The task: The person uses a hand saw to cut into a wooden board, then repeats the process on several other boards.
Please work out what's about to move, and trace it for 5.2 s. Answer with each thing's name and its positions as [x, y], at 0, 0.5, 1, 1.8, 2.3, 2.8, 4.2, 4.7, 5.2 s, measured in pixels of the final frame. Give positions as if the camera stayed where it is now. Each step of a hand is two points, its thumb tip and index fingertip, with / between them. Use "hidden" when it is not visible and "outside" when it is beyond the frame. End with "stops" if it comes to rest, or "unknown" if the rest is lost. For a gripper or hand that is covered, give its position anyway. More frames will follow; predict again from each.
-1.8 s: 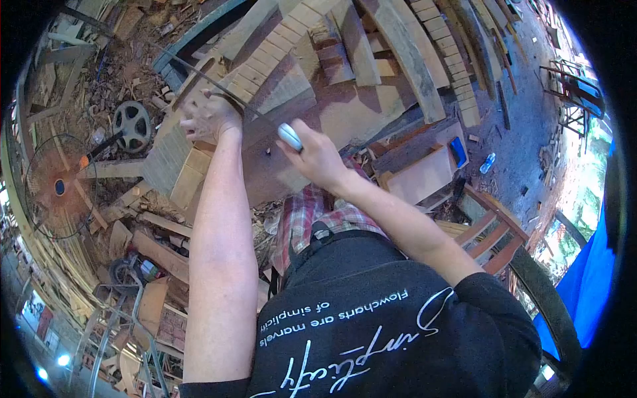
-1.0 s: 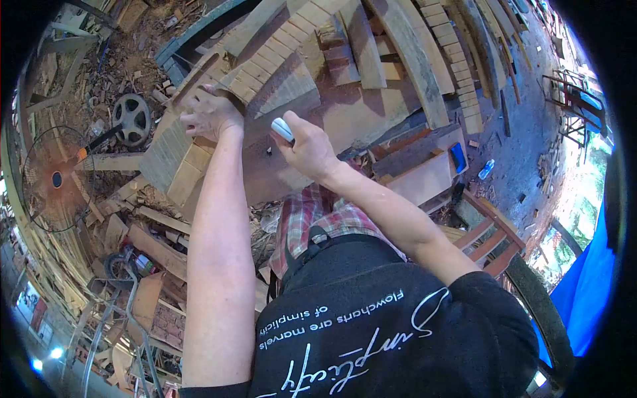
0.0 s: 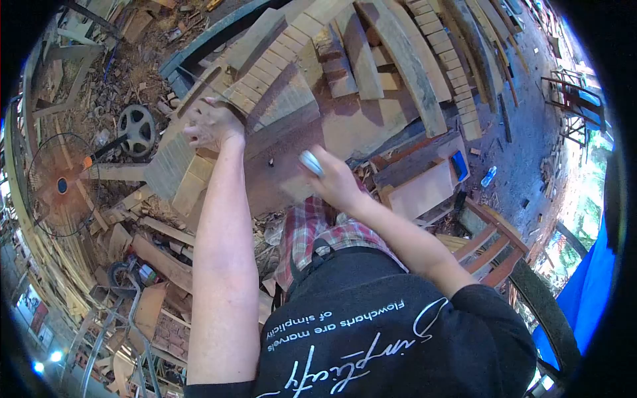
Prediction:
hand saw with pale blue handle: [255, 118] [263, 127] [273, 128] [243, 113] [250, 118] [226, 105] [207, 93] stops
curved wooden board with saw cuts: [256, 82] [258, 81] [252, 85] [247, 90] [244, 89] [245, 88] [244, 82] stops
left hand: [208, 98]/[199, 106] [210, 100]/[207, 103] [208, 104]/[202, 105] [213, 101]/[210, 101] [212, 103]/[211, 101] [211, 101]/[211, 100] stops
right hand: [303, 172]/[312, 161] [313, 186]/[321, 177] [323, 193]/[327, 184] [304, 174]/[314, 167] [308, 180]/[321, 173] [287, 159]/[299, 151] [266, 138]/[276, 128] [270, 138]/[280, 130] [269, 143]/[280, 134]

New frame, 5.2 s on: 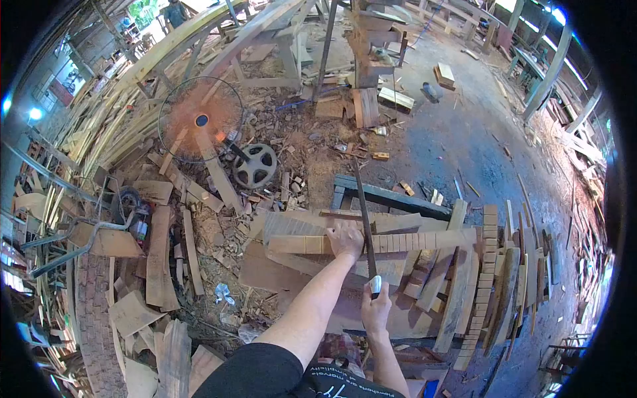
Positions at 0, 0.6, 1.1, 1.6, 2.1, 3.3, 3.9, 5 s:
hand saw with pale blue handle: [368, 233] [367, 266] [368, 301] [428, 312] [409, 310] [504, 295] [502, 260] [387, 261]
curved wooden board with saw cuts: [376, 243] [377, 242] [373, 240] [374, 244] [362, 251] [388, 230] [380, 236] [320, 253]
left hand: [355, 228]/[353, 228] [353, 226]/[352, 226] [352, 223]/[349, 218] [356, 254]/[350, 236] [340, 279]/[331, 254] [330, 286]/[318, 264] [326, 273]/[317, 252] [317, 245]/[311, 228]
right hand: [367, 287]/[375, 288] [357, 320]/[364, 321] [357, 359]/[363, 357] [396, 374]/[398, 377] [385, 370]/[388, 374] [483, 326]/[486, 331] [476, 321]/[480, 321] [386, 320]/[393, 317]

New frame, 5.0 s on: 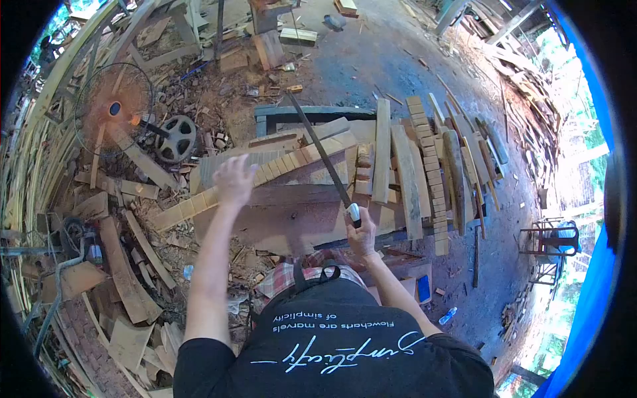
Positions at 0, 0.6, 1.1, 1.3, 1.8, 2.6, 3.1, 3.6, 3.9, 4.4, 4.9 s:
hand saw with pale blue handle: [326, 159] [321, 167] [317, 158] [321, 165] [317, 160] [316, 155] [317, 154] [322, 163] [318, 164] [310, 149] [309, 142]
left hand: [255, 167]/[245, 155] [295, 147]/[290, 154] stops
right hand: [348, 215]/[354, 211] [339, 222]/[347, 219] [335, 204]/[344, 204] [341, 216]/[349, 215] [335, 208]/[345, 209] [335, 202]/[345, 203] [338, 198]/[348, 200] [345, 211]/[353, 211] [340, 211]/[349, 212] [326, 190]/[334, 189] [329, 185]/[332, 183]

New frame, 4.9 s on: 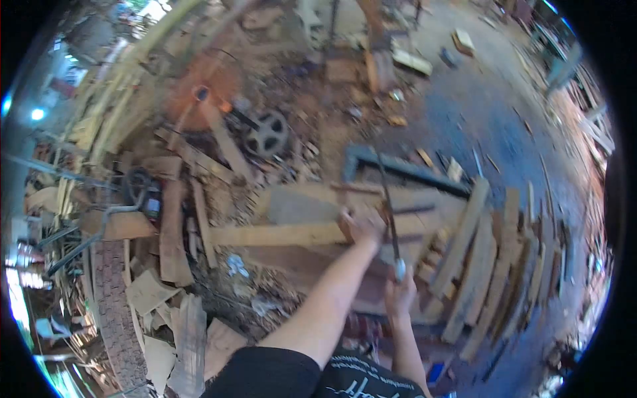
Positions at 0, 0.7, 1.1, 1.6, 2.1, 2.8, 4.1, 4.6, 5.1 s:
hand saw with pale blue handle: [391, 214] [393, 233] [393, 245] [392, 234] [391, 221] [394, 248] [392, 230] [390, 216] [389, 204]
right hand: [392, 268]/[396, 267] [388, 296]/[396, 299] [386, 312]/[392, 315] [389, 296]/[396, 296] [389, 281]/[397, 282] [388, 312]/[394, 312] [391, 296]/[399, 295] [391, 275]/[399, 276] [392, 266]/[399, 270]

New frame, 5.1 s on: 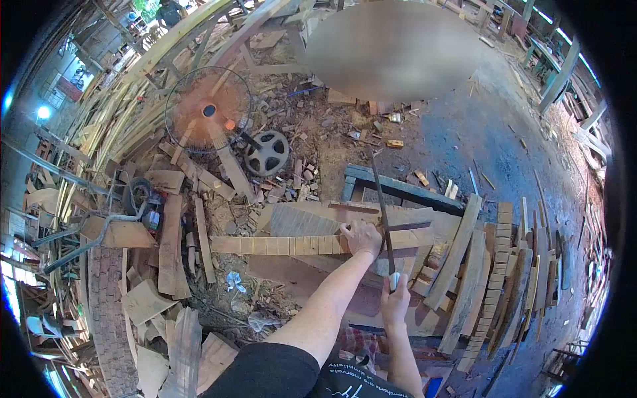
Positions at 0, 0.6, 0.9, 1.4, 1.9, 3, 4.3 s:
hand saw with pale blue handle: [385, 221] [387, 236] [386, 227] [386, 231] [408, 301] [389, 240] [389, 253]
right hand: [388, 280]/[394, 283] [390, 299]/[396, 301] [387, 279]/[393, 278] [389, 281]/[395, 281] [398, 368]/[405, 366] [384, 294]/[393, 294] [379, 312]/[387, 316]

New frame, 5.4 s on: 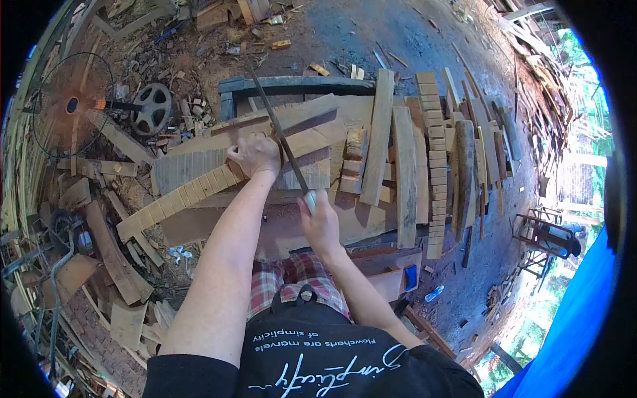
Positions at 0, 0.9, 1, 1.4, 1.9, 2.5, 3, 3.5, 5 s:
hand saw with pale blue handle: [282, 137] [279, 135] [290, 159] [284, 143] [292, 161] [299, 177] [294, 163] [289, 154] [278, 131]
right hand: [303, 203]/[314, 203] [298, 194]/[308, 193] [311, 228]/[320, 226] [303, 206]/[314, 204] [312, 231]/[320, 228] [316, 255]/[325, 251] [312, 239]/[320, 236] [308, 224]/[317, 222] [302, 202]/[313, 201]

